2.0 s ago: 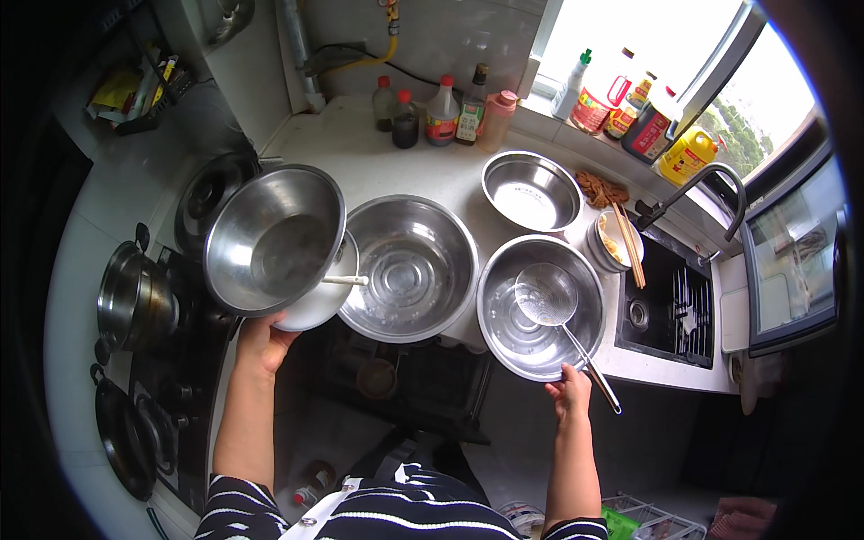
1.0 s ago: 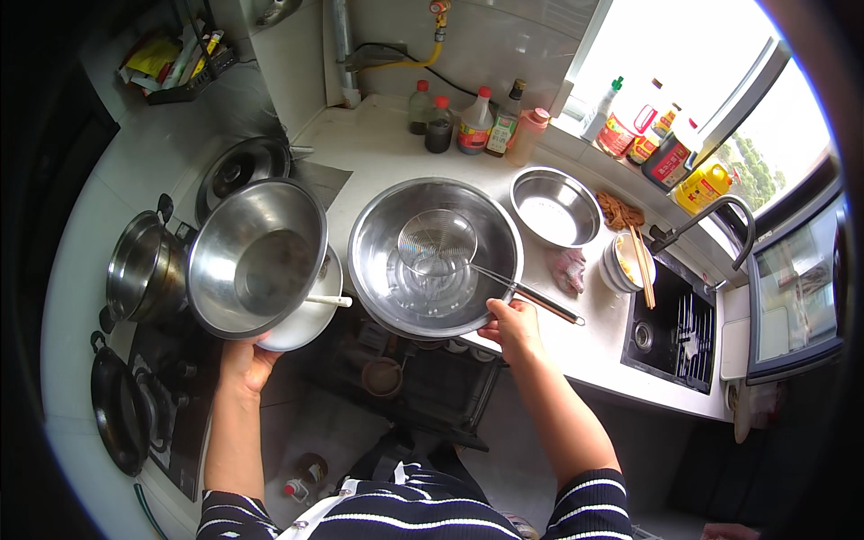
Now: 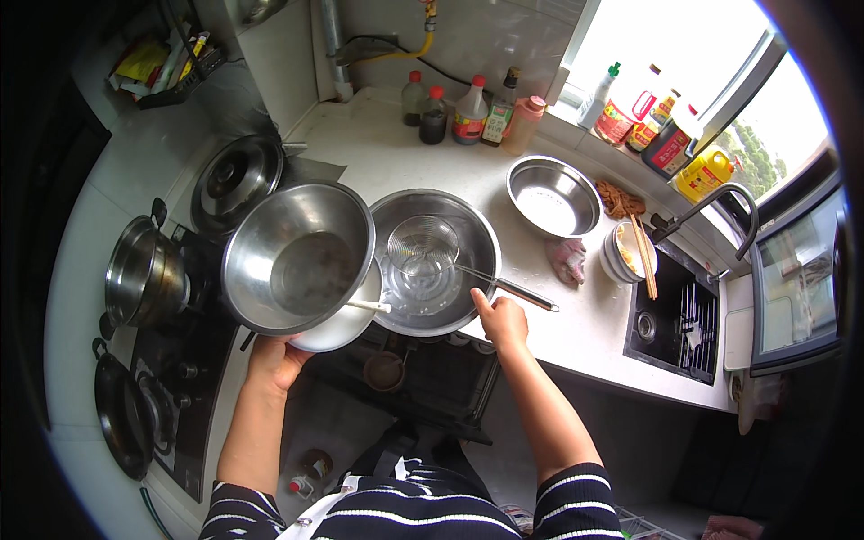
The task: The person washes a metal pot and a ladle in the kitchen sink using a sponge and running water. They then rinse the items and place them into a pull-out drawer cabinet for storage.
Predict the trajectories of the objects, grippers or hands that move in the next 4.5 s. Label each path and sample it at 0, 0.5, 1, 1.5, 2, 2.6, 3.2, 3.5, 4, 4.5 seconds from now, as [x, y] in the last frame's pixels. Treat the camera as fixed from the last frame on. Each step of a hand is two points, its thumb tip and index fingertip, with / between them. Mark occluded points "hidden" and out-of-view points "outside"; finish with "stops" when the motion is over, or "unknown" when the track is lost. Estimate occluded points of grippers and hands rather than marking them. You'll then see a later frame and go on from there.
small shallow steel basin: [553, 197] [553, 197] [553, 197] [553, 197] [552, 194] [463, 219] [427, 261] [430, 265] [421, 264] [421, 264]
deep steel bowl: [298, 258] [314, 252] [378, 226] [405, 224] [341, 241] [291, 228] [338, 234] [372, 220] [405, 218] [430, 223]
white dish: [333, 304] [349, 299] [404, 286] [425, 285] [374, 299] [334, 284] [366, 295] [397, 281] [423, 276] [438, 275]
white spoon: [367, 305] [383, 300] [442, 287] [468, 276] [419, 280] [368, 263] [406, 277] [437, 267] [465, 266] hidden
wire skimmer: [456, 266] [456, 266] [555, 227] [597, 220] [598, 209] [544, 181] [475, 222] [490, 223] [507, 227] [534, 205]
bunch of dark chopsticks: [250, 340] [259, 332] hidden hidden hidden hidden [264, 291] [294, 277] [331, 268] [366, 273]
left hand: [301, 324]/[297, 305] [313, 321]/[310, 299] [366, 297]/[364, 278] [390, 291]/[389, 271] [323, 281]/[331, 281] [289, 289]/[287, 276] [328, 300]/[325, 285] [357, 293]/[357, 273] [385, 283]/[384, 269] [407, 287]/[411, 274]
right hand: [475, 294]/[493, 314] [500, 295]/[511, 289] [569, 300]/[573, 300] [577, 269]/[586, 277] [566, 235]/[559, 239] [528, 251]/[526, 260] [469, 281]/[477, 291] [484, 282]/[490, 290] [481, 288]/[497, 294] [503, 256]/[509, 267]

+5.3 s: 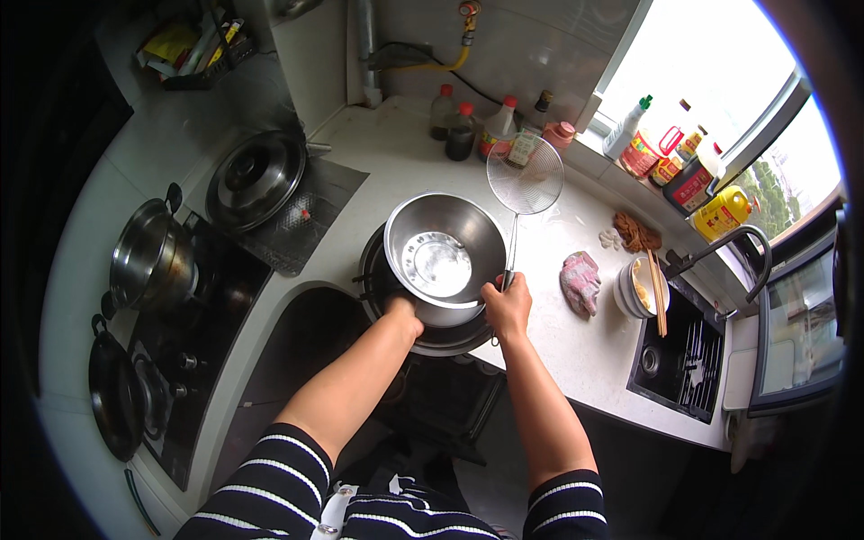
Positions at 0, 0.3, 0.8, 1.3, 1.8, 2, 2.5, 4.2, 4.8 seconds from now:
large steel basin: [435, 285] [435, 285] [435, 285] [435, 285] [435, 285] [435, 285] [437, 282] [444, 413] [449, 396]
medium steel basin: [435, 282] [435, 282] [435, 282] [435, 282] [435, 282] [435, 282] [437, 281] [445, 414] [450, 397]
small shallow steel basin: [436, 281] [436, 281] [436, 281] [436, 281] [436, 281] [436, 281] [437, 283] [445, 415] [450, 398]
deep steel bowl: [445, 250] [456, 250] [500, 228] [440, 275] [441, 277] [440, 281] [437, 283] [445, 417] [450, 399]
wire skimmer: [516, 223] [542, 222] [600, 218] [524, 228] [515, 226] [518, 230] [552, 242] [516, 444] [507, 415]
bunch of dark chopsticks: [375, 278] [388, 279] [418, 277] [361, 251] [430, 259] [432, 269] [350, 287] [398, 385] [413, 368]
left hand: [407, 283]/[420, 285] [422, 307]/[418, 293] [420, 278]/[419, 269] [373, 251]/[371, 258] [430, 274]/[427, 273] [421, 282]/[420, 282] [362, 275]/[359, 287] [404, 402]/[407, 390] [417, 388]/[418, 376]
right hand: [491, 285]/[502, 284] [509, 279]/[515, 280] [554, 270]/[562, 269] [494, 297]/[503, 295] [490, 286]/[505, 292] [488, 288]/[504, 294] [516, 292]/[527, 295] [473, 451]/[481, 452] [475, 426]/[481, 426]

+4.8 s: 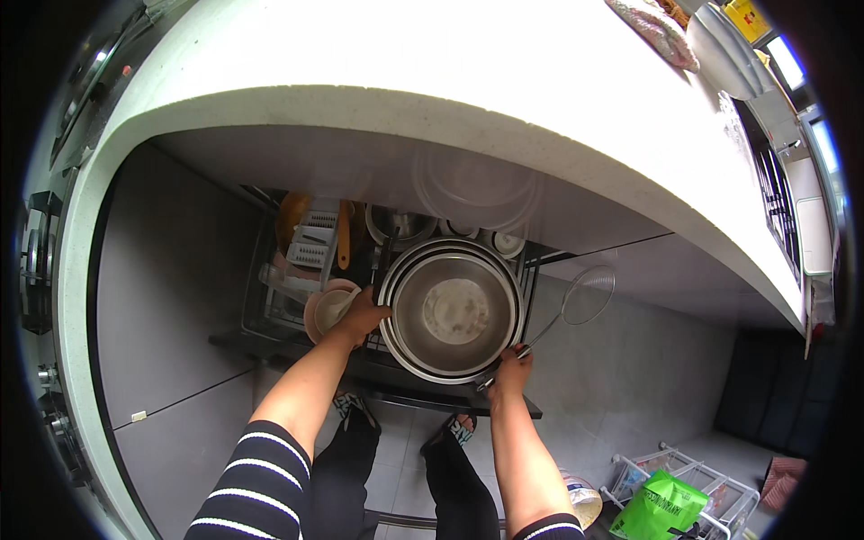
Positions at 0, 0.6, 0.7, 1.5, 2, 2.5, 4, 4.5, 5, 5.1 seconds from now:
deep steel bowl: [454, 315] [456, 311] [454, 311] [450, 311] [450, 311] [450, 311] [450, 311] [452, 313] [468, 335] [475, 336]
wire skimmer: [558, 320] [554, 322] [563, 324] [373, 321] [332, 262] [333, 273] stops
bunch of dark chopsticks: [378, 277] [393, 278] [386, 278] [302, 379] [274, 400] [296, 350] [408, 307] [365, 294] [416, 279] [417, 278]
left hand: [393, 310]/[391, 290] [393, 301]/[385, 284] [389, 301]/[379, 284] [320, 367]/[322, 372] [297, 397]/[303, 400] [320, 354]/[324, 347] [405, 300]/[411, 300] [346, 292]/[352, 288] [416, 272]/[423, 270] [426, 276]/[439, 282]
right hand: [507, 352]/[516, 349] [504, 355]/[515, 349] [509, 359]/[521, 351] [401, 401]/[401, 384] [344, 303]/[347, 281] [340, 319]/[346, 307] [451, 338]/[455, 337] [496, 316]/[511, 305] [509, 342]/[515, 343] [513, 341]/[518, 342]

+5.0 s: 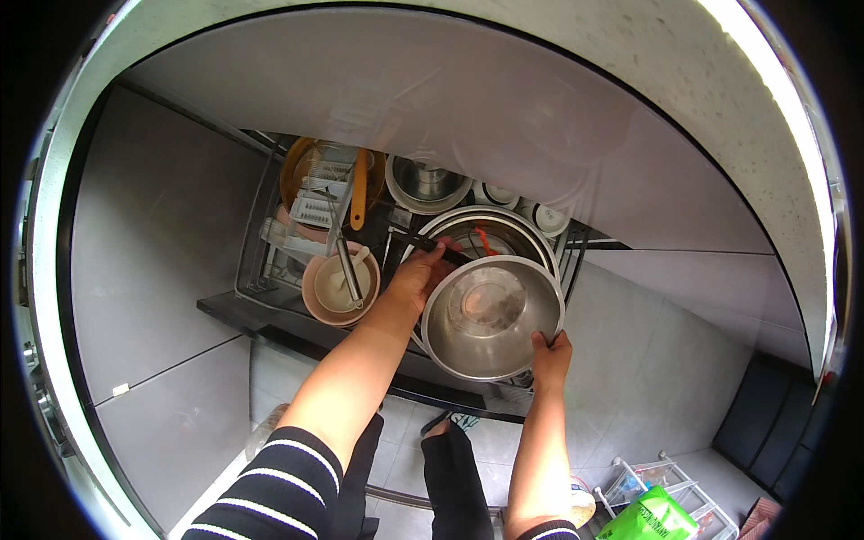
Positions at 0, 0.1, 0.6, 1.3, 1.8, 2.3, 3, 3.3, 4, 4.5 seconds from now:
deep steel bowl: [491, 319] [499, 321] [472, 300] [473, 313] [474, 297] stops
bunch of dark chopsticks: [439, 250] [441, 249] [427, 235] [427, 235] [427, 235] [427, 235] hidden hidden hidden hidden
pull-out drawer with wire rack: [394, 281] [394, 281] [394, 281] [394, 281] [394, 281] [396, 282] [393, 298] [390, 313] [385, 338] [392, 351]
left hand: [439, 241]/[448, 239] [451, 246]/[465, 255] [375, 276]/[374, 268] [337, 375]/[335, 370] [333, 370]/[332, 370] [334, 366]/[337, 368] [335, 351]/[338, 352] [336, 340]/[338, 342] [300, 336]/[343, 324] [308, 454]/[344, 446]
right hand: [537, 333]/[542, 335] [541, 332]/[546, 333] [528, 305]/[539, 303] [528, 284]/[533, 276] [530, 299]/[538, 299] [515, 388]/[541, 371] [470, 505]/[490, 495] [454, 521]/[471, 510] [469, 393]/[481, 366] [440, 504]/[443, 481]

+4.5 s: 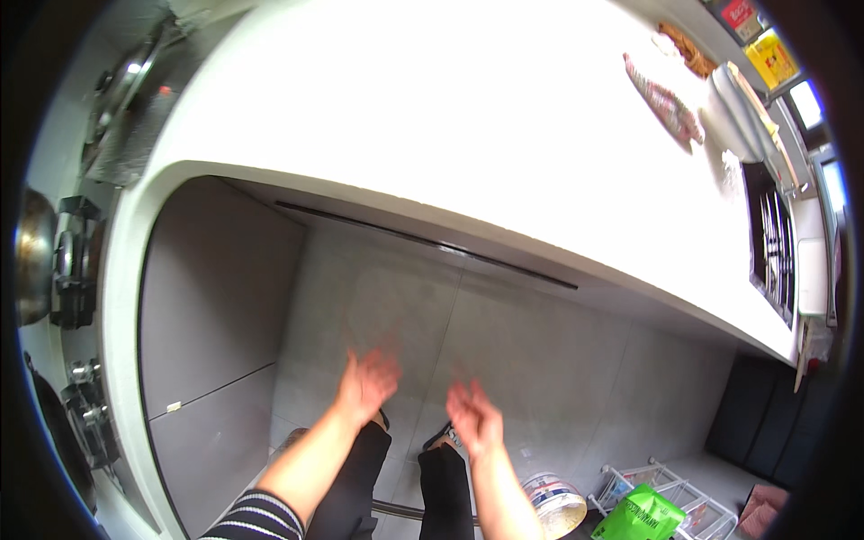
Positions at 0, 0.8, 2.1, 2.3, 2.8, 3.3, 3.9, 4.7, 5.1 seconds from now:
pull-out drawer with wire rack: [429, 243] [423, 235] [398, 261] [397, 271] [399, 251] [419, 236] [410, 232] [404, 248] [392, 283]
left hand: [344, 351]/[376, 352] [324, 423]/[338, 423] [307, 259]/[312, 254] [303, 279]/[306, 272] [308, 239]/[315, 237] [285, 213]/[323, 204] [275, 196]/[322, 202] [311, 206]/[322, 225] [287, 298]/[295, 295]
right hand: [474, 400]/[472, 383] [484, 253]/[477, 249] [478, 289]/[462, 285] [467, 311]/[455, 307] [466, 282]/[466, 271] [476, 267]/[479, 250] [477, 254]/[477, 237] [486, 260]/[470, 261] [465, 338]/[451, 338]

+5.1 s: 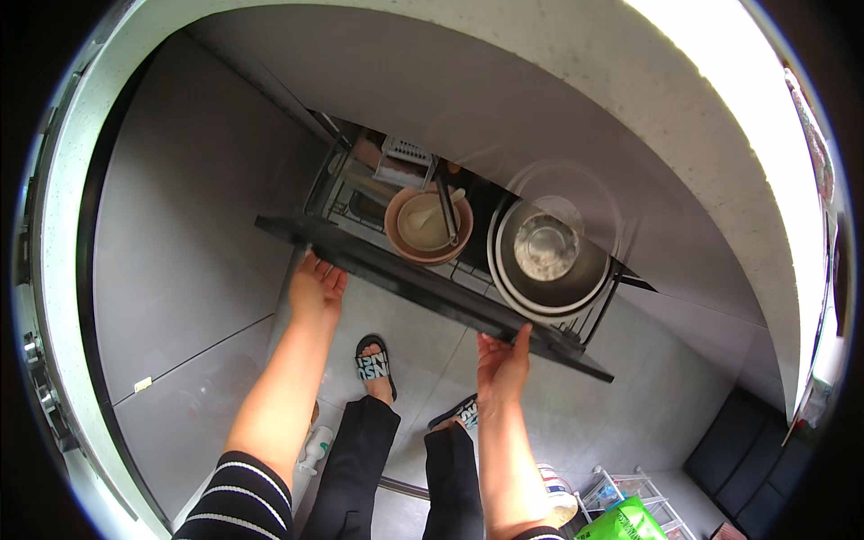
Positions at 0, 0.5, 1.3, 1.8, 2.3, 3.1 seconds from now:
pull-out drawer with wire rack: [452, 250] [450, 259] [475, 232] [484, 217] [493, 209] [667, 404]
left hand: [306, 252]/[316, 249] [298, 267]/[307, 272] [329, 191]/[341, 192] [316, 167]/[357, 174] [321, 143]/[371, 157] outside
right hand: [526, 327]/[507, 324] [512, 343]/[496, 340] [534, 286]/[533, 278] [559, 284]/[563, 269] [574, 274]/[573, 261] outside/[598, 526]

